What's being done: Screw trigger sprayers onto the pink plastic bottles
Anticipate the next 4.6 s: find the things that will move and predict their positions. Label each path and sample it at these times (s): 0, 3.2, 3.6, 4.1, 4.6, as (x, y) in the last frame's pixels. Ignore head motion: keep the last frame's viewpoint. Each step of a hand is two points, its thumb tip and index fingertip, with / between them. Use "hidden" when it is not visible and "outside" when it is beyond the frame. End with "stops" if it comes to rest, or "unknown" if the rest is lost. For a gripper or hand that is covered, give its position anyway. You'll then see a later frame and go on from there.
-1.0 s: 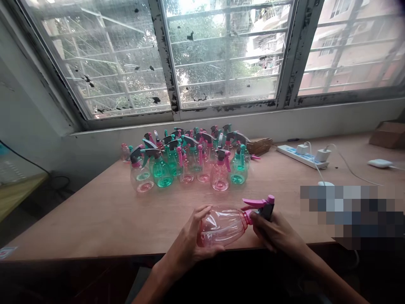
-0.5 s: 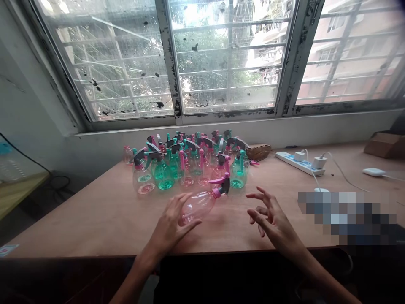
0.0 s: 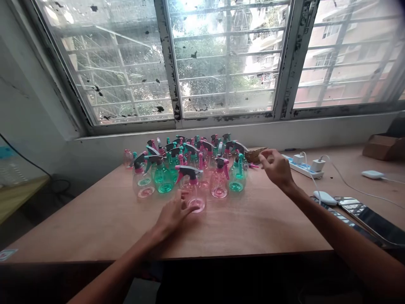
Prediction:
pink spray bottle with trigger: (194, 195) (194, 185) stops
clear pink plastic bottle: (128, 160) (211, 223) (217, 226) (213, 216) (215, 215)
pink and grey trigger sprayer: (253, 165) (274, 214) (258, 229) (253, 227) (255, 224)
left hand: (198, 206)/(189, 197) (224, 242)/(212, 206) (222, 247)/(212, 209) (216, 230)/(203, 197) (212, 234)/(201, 200)
right hand: (259, 157)/(260, 155) (259, 219)/(253, 209) (244, 236)/(236, 214) (238, 223)/(240, 225) (240, 219)/(240, 220)

